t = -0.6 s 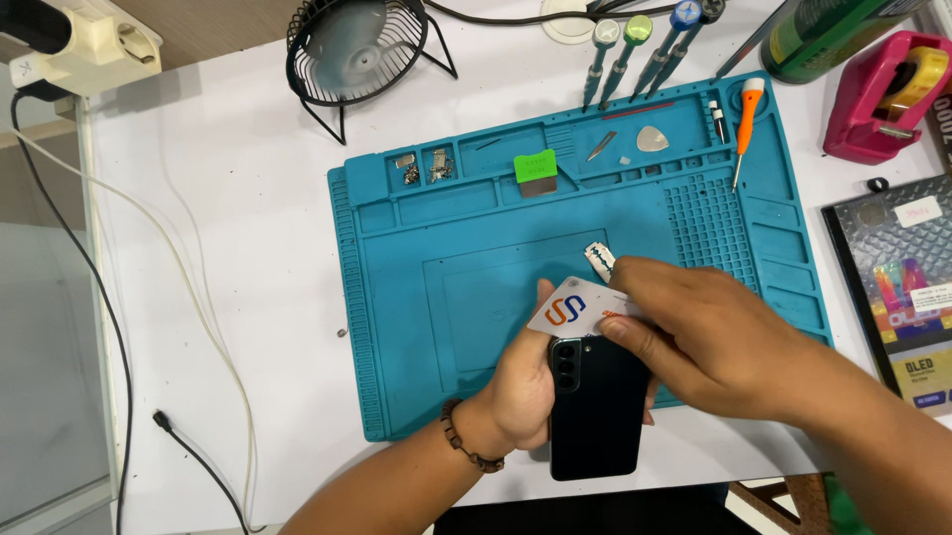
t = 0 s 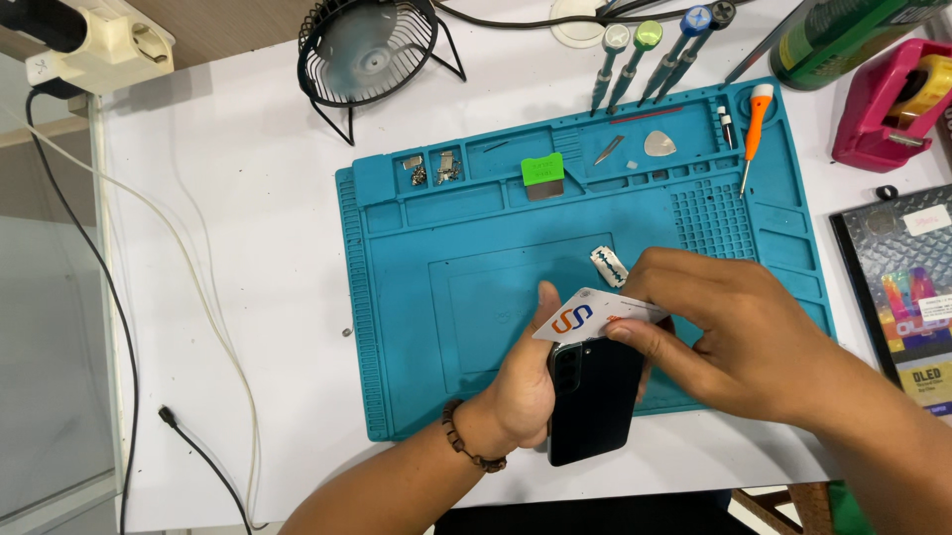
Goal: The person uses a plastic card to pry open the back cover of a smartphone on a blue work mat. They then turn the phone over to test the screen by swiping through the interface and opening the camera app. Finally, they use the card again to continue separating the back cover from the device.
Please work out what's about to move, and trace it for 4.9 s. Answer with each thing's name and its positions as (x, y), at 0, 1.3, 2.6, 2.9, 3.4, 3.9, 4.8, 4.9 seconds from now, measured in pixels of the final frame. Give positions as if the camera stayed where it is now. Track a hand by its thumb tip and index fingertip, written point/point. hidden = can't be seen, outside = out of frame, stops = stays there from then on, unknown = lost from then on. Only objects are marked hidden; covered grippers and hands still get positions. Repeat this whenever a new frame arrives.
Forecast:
dark green smartphone: (593, 398) (587, 387) (607, 465) (601, 470) (609, 471) stops
white plastic card with orange and blue logo: (598, 315) (612, 301) (612, 353) (604, 361) (599, 372) (593, 377) (585, 376) (584, 378)
left hand: (544, 295)/(639, 351) (526, 292)/(637, 337) (597, 348)/(680, 416) (589, 369)/(672, 424) (567, 401)/(640, 404) (571, 405)/(673, 440) (569, 408)/(672, 448) (568, 409)/(671, 458)
right hand: (615, 337)/(629, 328) (635, 326)/(631, 324) (625, 378)/(618, 363) (614, 397)/(611, 380) (614, 400)/(603, 384) (601, 401)/(609, 399) (588, 400)/(602, 403) (586, 400)/(601, 404)

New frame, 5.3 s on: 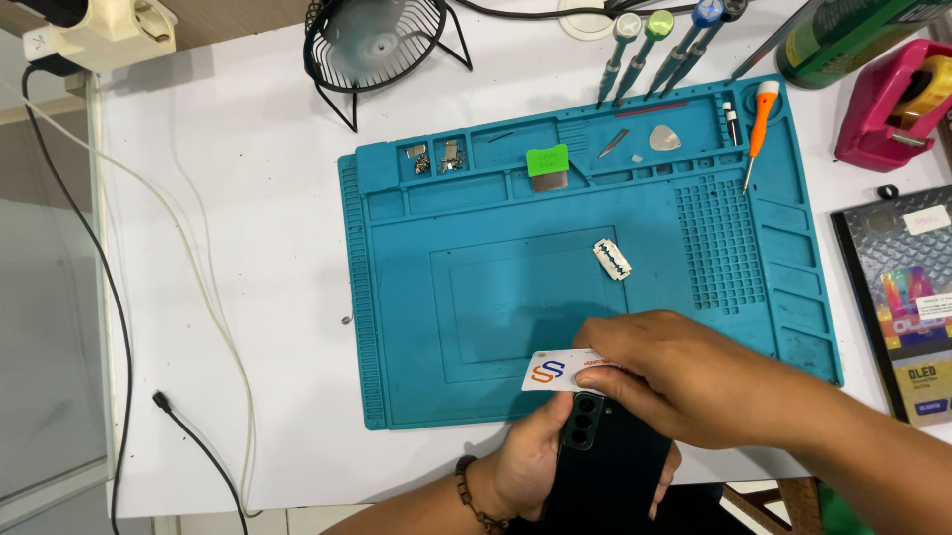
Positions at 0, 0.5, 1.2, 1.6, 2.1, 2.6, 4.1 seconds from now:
dark green smartphone: (608, 465) (603, 455) (586, 444) (577, 430) (509, 348) (478, 306) (466, 321)
white plastic card with orange and blue logo: (583, 372) (589, 346) (590, 334) (644, 260) (597, 260) (603, 253) (603, 253)
left hand: (571, 403)/(669, 466) (571, 381)/(659, 425) (563, 366)/(638, 399) (554, 358)/(622, 406) (445, 297)/(550, 284) (391, 289)/(485, 236) (354, 261)/(484, 232)
right hand: (582, 387)/(610, 394) (602, 370)/(585, 340) (615, 344)/(606, 340) (660, 288)/(663, 280) (588, 312)/(588, 242) (547, 345)/(540, 318) (552, 433)/(541, 385)

